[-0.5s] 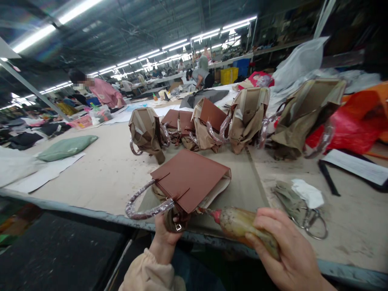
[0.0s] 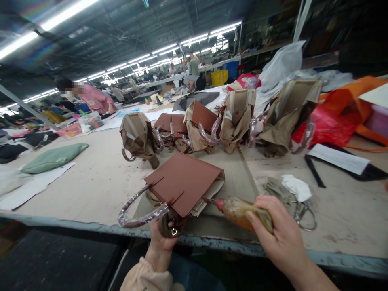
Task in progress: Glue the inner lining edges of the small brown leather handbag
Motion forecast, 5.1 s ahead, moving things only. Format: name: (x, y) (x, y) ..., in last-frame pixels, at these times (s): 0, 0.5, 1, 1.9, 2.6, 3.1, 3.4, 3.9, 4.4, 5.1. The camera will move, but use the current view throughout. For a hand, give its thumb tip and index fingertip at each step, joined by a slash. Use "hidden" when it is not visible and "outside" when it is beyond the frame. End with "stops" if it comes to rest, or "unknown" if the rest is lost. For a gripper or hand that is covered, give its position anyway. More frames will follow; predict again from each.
glue bottle with red nozzle: (242, 213) (245, 207) (248, 202) (244, 205) (249, 196) (247, 203) (261, 195) (253, 192) (245, 194) (247, 192)
left hand: (168, 208)/(168, 208) (170, 208)/(168, 208) (171, 208)/(171, 201) (171, 210)/(171, 201) (170, 211)/(171, 197) (171, 210)/(170, 201) (168, 208)/(165, 208) (169, 208)/(166, 207) stops
right hand: (251, 213)/(253, 212) (254, 204)/(257, 204) (255, 199)/(258, 200) (251, 200)/(253, 201) (256, 194)/(258, 194) (255, 197)/(256, 198) (269, 190)/(270, 191) (258, 187)/(261, 187) (250, 187)/(252, 188) (252, 187)/(254, 187)

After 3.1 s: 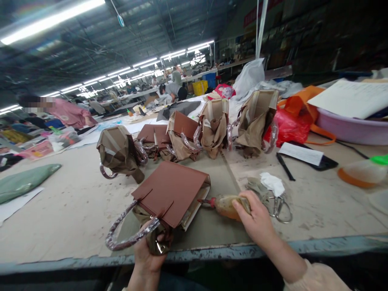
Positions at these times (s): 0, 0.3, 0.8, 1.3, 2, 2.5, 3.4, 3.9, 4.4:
small brown leather handbag: (171, 196) (169, 197) (170, 197) (171, 197) (170, 197) (171, 196) (169, 200) (168, 214) (189, 199)
glue bottle with red nozzle: (230, 206) (242, 196) (235, 194) (229, 198) (230, 196) (228, 197) (231, 200) (224, 226) (226, 235)
left hand: (157, 228)/(155, 218) (153, 226)/(150, 226) (154, 225)/(152, 225) (157, 227)/(152, 228) (157, 225)/(154, 225) (157, 227)/(154, 222) (152, 231)/(150, 222) (137, 209)/(142, 210) (169, 173)/(173, 173)
right hand: (237, 199)/(239, 200) (248, 191)/(250, 191) (239, 189)/(242, 188) (232, 190)/(234, 191) (234, 190)/(236, 189) (231, 192)/(233, 192) (235, 197)/(237, 195) (228, 220)/(229, 218) (230, 236)/(229, 234)

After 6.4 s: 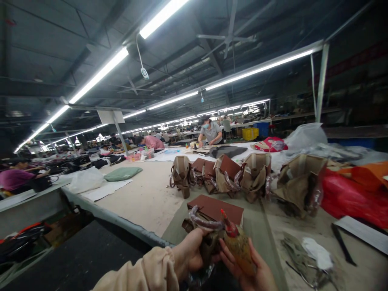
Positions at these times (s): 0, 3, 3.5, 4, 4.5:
small brown leather handbag: (211, 222) (207, 243) (208, 246) (213, 244) (212, 244)
glue bottle with red nozzle: (239, 247) (301, 285) (268, 290) (264, 290) (266, 287)
left hand: (213, 230)/(220, 238) (196, 230)/(201, 227) (199, 231)/(206, 230) (209, 229)/(209, 224) (208, 228)/(210, 223)
right hand: (247, 238)/(233, 235) (309, 271)/(306, 278) (273, 273)/(275, 288) (268, 273)/(270, 286) (271, 274)/(273, 286)

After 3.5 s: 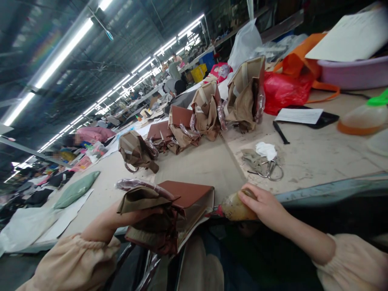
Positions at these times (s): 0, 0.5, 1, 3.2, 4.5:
small brown leather handbag: (176, 213) (179, 210) (179, 209) (180, 216) (185, 206)
left hand: (159, 209)/(169, 200) (167, 201)/(169, 193) (167, 200)/(171, 190) (180, 206)/(187, 200) (185, 194)/(188, 190)

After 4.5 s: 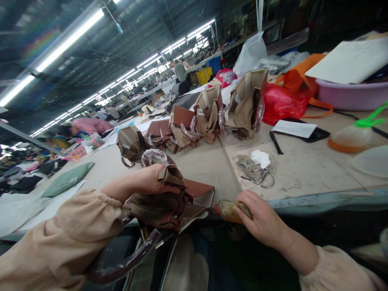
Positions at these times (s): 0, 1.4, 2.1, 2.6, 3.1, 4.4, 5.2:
small brown leather handbag: (179, 204) (189, 182) (170, 205) (168, 203) (169, 203) (172, 200) (170, 200)
glue bottle with red nozzle: (232, 211) (240, 191) (234, 199) (229, 207) (222, 220) (224, 207) (224, 207)
left hand: (180, 193)/(183, 189) (191, 169)/(192, 170) (170, 190)/(174, 189) (169, 177)/(171, 178) (168, 178)/(171, 178) (174, 175)/(176, 174) (180, 167)/(181, 164)
right hand: (235, 207)/(238, 209) (244, 190)/(245, 191) (239, 193)/(239, 193) (233, 200)/(234, 202) (226, 214)/(228, 216) (228, 210)/(225, 209) (228, 205)/(228, 206)

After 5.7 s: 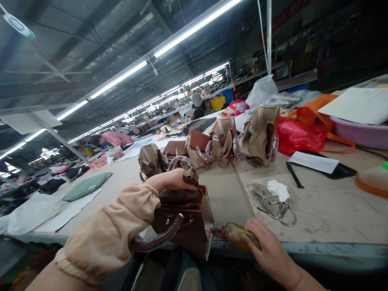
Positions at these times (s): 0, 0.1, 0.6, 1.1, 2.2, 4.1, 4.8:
glue bottle with red nozzle: (239, 236) (240, 238) (239, 238) (240, 236) (234, 233) (239, 217) (237, 212)
right hand: (244, 236)/(244, 238) (245, 236)/(244, 237) (248, 242)/(244, 243) (247, 239)/(245, 239) (250, 241)/(241, 243) (248, 221)/(241, 219) (244, 215)/(241, 213)

